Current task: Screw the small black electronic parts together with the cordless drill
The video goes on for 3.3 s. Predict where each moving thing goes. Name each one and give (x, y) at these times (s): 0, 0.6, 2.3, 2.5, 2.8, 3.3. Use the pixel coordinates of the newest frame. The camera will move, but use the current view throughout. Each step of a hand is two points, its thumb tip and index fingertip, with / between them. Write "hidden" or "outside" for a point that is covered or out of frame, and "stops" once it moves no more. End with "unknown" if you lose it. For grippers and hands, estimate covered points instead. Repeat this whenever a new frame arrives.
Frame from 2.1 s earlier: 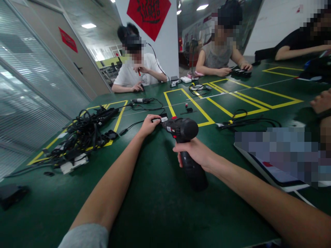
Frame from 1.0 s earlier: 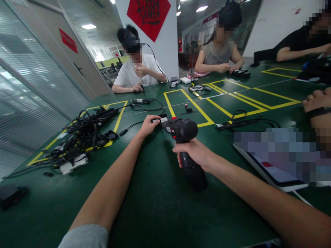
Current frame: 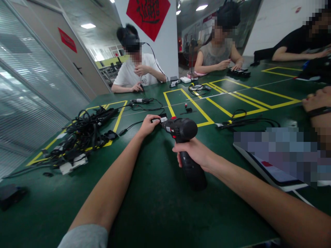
black cordless drill: (187, 142) (188, 140) (171, 174) stops
left hand: (159, 121)/(161, 119) (159, 121)/(161, 119) (167, 128)/(163, 117) (161, 125)/(160, 117) (162, 126)/(163, 121) (159, 124)/(157, 121)

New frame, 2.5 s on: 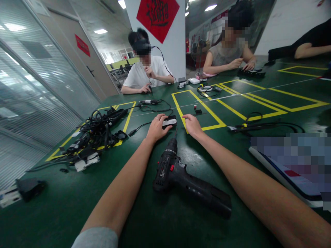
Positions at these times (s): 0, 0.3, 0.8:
right hand: (186, 120)/(180, 116) (179, 126)/(174, 121) (181, 119)/(180, 114)

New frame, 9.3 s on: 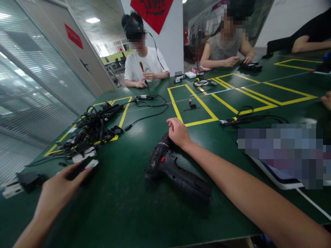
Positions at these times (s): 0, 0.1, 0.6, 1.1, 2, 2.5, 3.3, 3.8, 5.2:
black cordless drill: (171, 168) (171, 168) (171, 168) (171, 168) (190, 142) (193, 145) (191, 142) (187, 142) (189, 138)
small black and white electronic part: hidden (97, 158) (158, 121) (159, 120) (160, 120) stops
right hand: (173, 127)/(166, 123) (173, 127)/(166, 123) (172, 127)/(165, 123) (161, 138)/(161, 133) (173, 146)/(169, 130) (179, 145)/(178, 144) (177, 144)/(176, 144) (175, 144)/(177, 146) (176, 142)/(177, 143)

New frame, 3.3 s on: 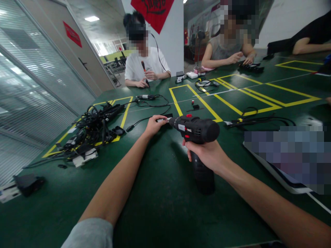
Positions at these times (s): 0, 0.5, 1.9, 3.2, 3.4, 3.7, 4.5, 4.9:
black cordless drill: (199, 144) (195, 144) (196, 139) stops

